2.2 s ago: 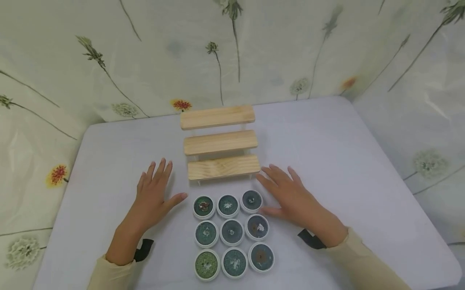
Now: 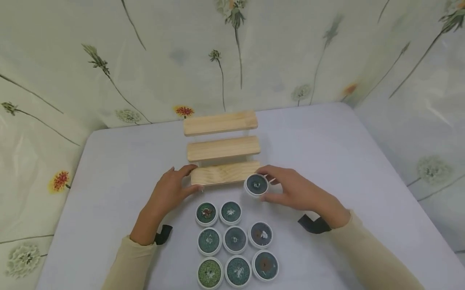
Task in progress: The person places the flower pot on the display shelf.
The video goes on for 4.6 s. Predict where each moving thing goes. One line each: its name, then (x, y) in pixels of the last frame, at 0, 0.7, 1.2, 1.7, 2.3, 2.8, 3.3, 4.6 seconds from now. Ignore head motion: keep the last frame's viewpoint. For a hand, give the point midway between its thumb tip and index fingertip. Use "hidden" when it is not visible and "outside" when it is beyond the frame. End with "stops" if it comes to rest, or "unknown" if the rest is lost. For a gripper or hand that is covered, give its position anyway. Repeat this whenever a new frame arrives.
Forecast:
small white pot with dark teal filling: (256, 185) (259, 120) (250, 111) (246, 110) stops
small white pot with white-flecked teal filling: (230, 213) (230, 213) (230, 213) (230, 213) (230, 213) (230, 213) (230, 211) (236, 170)
right hand: (266, 185) (267, 122) (260, 113) (262, 122) (255, 186) (242, 208) (240, 209) (246, 169)

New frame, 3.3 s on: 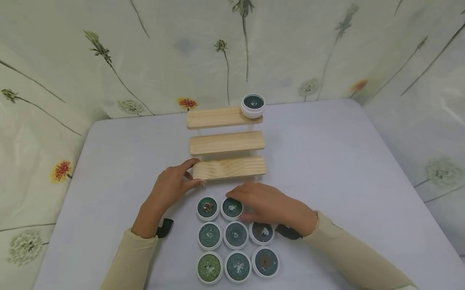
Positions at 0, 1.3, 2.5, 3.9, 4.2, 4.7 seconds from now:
small white pot with white-flecked teal filling: (232, 208) (239, 166) (228, 104) stops
right hand: (242, 206) (250, 166) (238, 107) (211, 184) (216, 208) (216, 209)

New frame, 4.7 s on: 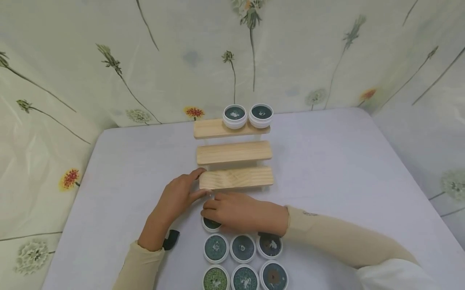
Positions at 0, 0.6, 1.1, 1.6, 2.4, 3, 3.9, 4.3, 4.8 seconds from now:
small white pot with red-flecked green filling: (211, 222) (211, 216) (203, 165) (203, 118) stops
small white pot with light teal filling: (216, 248) (216, 248) (216, 248) (216, 248) (216, 248) (216, 248) (212, 251) (213, 234) (239, 170)
right hand: (222, 219) (220, 212) (212, 165) (212, 121) (211, 118) (213, 208) (221, 246) (222, 230) (244, 171)

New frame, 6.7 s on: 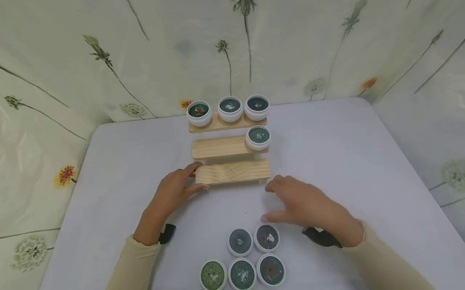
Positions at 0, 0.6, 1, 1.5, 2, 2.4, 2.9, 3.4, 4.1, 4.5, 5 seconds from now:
small white pot with grey, white and brown filling: (267, 237) (265, 237) (260, 225) (235, 167) (224, 148) (225, 145) (224, 142) (227, 141) stops
right hand: (272, 203) (266, 235) (263, 224) (243, 167) (233, 147) (232, 143) (232, 140) (233, 138) (225, 192) (240, 232) (243, 233)

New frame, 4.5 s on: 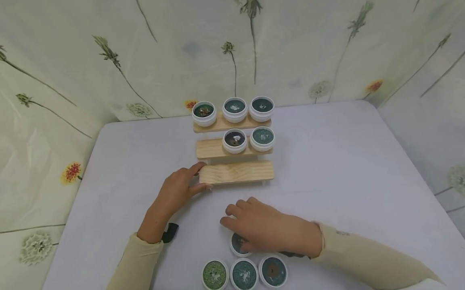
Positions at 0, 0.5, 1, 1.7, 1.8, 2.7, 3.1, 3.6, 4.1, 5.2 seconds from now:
small white pot with grey-green filling: (240, 243) (241, 243) (240, 246) (233, 233) (229, 223) (204, 159) (204, 147) (205, 143) stops
right hand: (242, 233) (246, 234) (247, 244) (242, 229) (238, 221) (211, 163) (213, 145) (217, 141) (214, 159) (268, 273)

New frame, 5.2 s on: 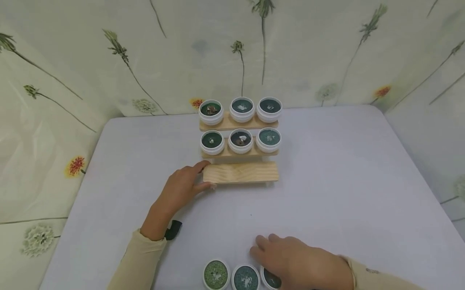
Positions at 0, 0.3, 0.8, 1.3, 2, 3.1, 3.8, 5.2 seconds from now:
small white pot with brown-spotted teal filling: (273, 275) (273, 274) (268, 232) (276, 178) (273, 167) stops
small white pot with speckled teal filling: (246, 278) (246, 278) (246, 278) (246, 278) (246, 278) (246, 278) (246, 278) (242, 232)
right hand: (270, 276) (270, 278) (270, 230) (278, 176) (279, 167) (284, 197) (270, 241) (250, 230)

